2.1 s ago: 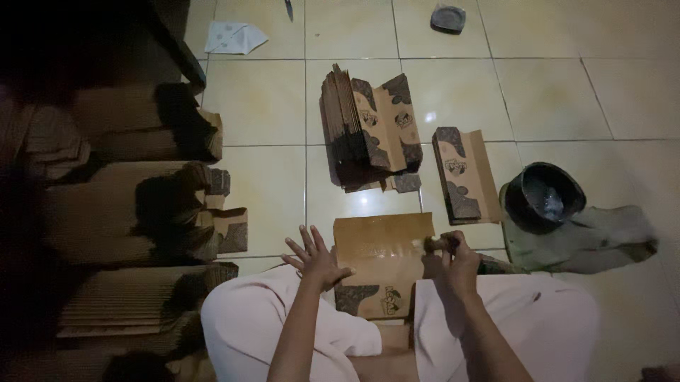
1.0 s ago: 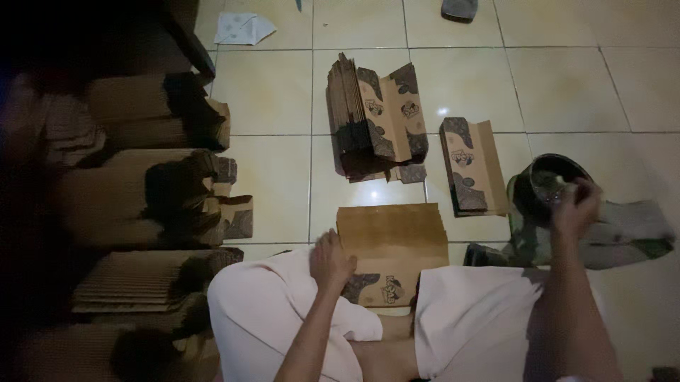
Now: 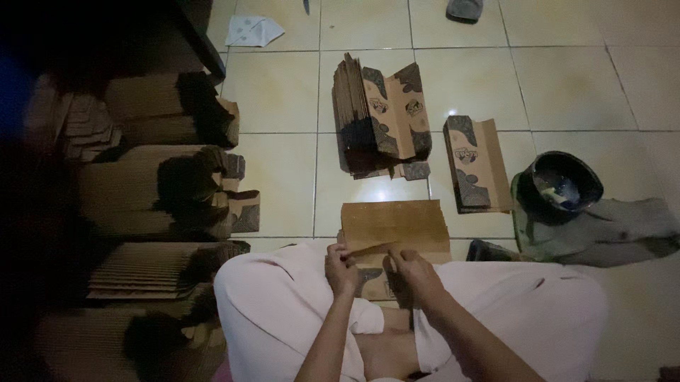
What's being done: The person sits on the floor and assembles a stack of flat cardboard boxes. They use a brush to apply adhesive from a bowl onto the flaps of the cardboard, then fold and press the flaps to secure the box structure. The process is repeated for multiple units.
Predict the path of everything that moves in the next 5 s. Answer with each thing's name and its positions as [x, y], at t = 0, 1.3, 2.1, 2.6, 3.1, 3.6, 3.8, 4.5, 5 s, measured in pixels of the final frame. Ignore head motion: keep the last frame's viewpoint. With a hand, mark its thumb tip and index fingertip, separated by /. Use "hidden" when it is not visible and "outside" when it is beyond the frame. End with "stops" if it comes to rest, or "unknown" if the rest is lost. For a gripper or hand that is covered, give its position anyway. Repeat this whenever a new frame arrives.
left hand: [350, 260]/[344, 248] [379, 281]/[400, 259] [392, 283]/[399, 261] [395, 284]/[399, 268] [381, 273]/[378, 259] [374, 278]/[383, 261] [377, 272]/[383, 253] [387, 271]/[387, 246] [383, 275]/[392, 256]
right hand: [398, 266]/[392, 256] [418, 262]/[418, 258] [425, 247]/[424, 244] [424, 247]/[425, 247] [423, 269]/[429, 263] [414, 259]/[412, 251] [416, 259]/[412, 249] [422, 276]/[414, 256] [417, 290]/[408, 251]

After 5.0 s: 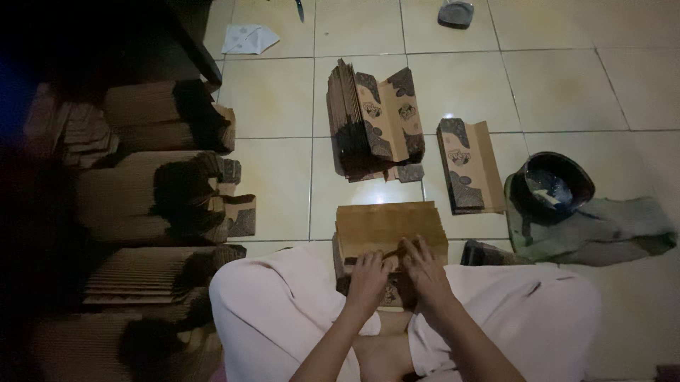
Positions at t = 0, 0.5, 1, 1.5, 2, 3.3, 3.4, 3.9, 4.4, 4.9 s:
left hand: [378, 281]/[387, 261] [375, 272]/[378, 252] [380, 278]/[378, 251] [373, 281]/[385, 260] [372, 270]/[375, 251] [375, 274]/[376, 254] [373, 273]/[375, 253] [374, 278]/[379, 249] [375, 284]/[380, 262] [371, 271]/[374, 250]
right hand: [412, 295]/[402, 256] [425, 278]/[424, 254] [415, 268]/[407, 250] [418, 291]/[398, 256] [426, 286]/[421, 248] [414, 274]/[409, 253] [411, 273]/[407, 256] [422, 302]/[405, 251] [413, 288]/[402, 256] [410, 270]/[405, 251]

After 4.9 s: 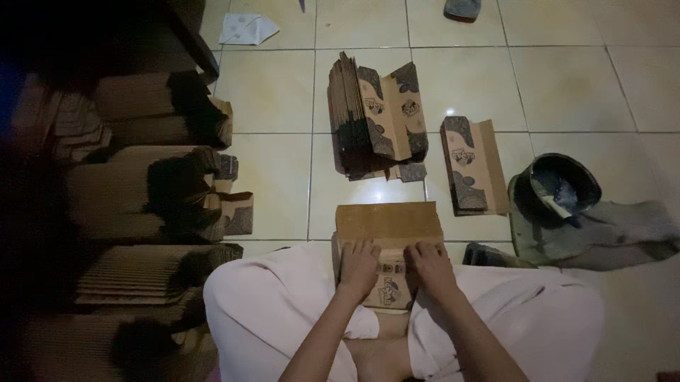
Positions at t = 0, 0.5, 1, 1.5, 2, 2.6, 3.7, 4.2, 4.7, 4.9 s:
right hand: [412, 269]/[408, 250] [413, 267]/[410, 245] [414, 275]/[405, 249] [419, 277]/[417, 248] [417, 286]/[412, 253] [418, 291]/[406, 250] [420, 275]/[407, 242] [419, 275]/[410, 246] [418, 258]/[411, 238] [418, 258]/[411, 239]

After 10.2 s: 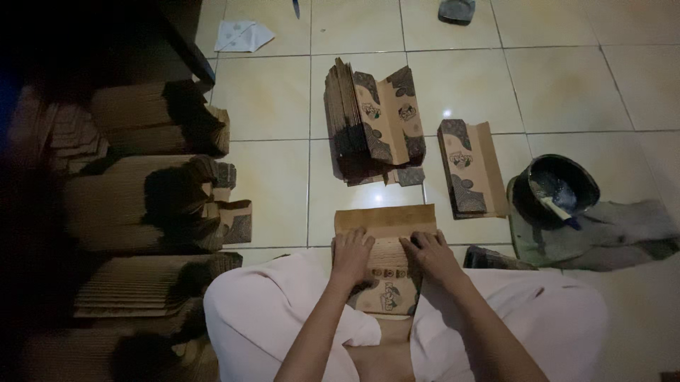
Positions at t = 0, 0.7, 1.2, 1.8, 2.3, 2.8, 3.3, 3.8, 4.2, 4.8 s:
right hand: [415, 270]/[401, 237] [412, 254]/[404, 238] [414, 270]/[403, 236] [415, 252]/[407, 233] [420, 251]/[405, 232] [419, 255]/[403, 233] [420, 253]/[406, 234] [414, 254]/[399, 231] [417, 258]/[402, 232] [418, 252]/[404, 232]

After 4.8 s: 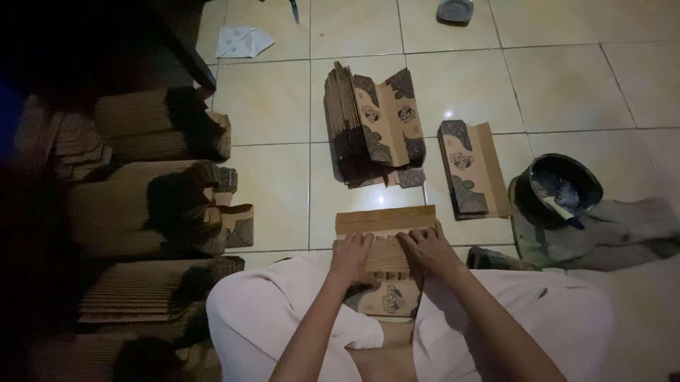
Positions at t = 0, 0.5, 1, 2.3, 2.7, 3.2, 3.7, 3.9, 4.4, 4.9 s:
left hand: [373, 286]/[367, 237] [370, 281]/[368, 231] [372, 284]/[366, 232] [369, 282]/[370, 226] [371, 282]/[371, 234] [368, 281]/[364, 227] [368, 283]/[366, 224] [370, 278]/[368, 223] [369, 280]/[369, 228] [369, 278]/[361, 227]

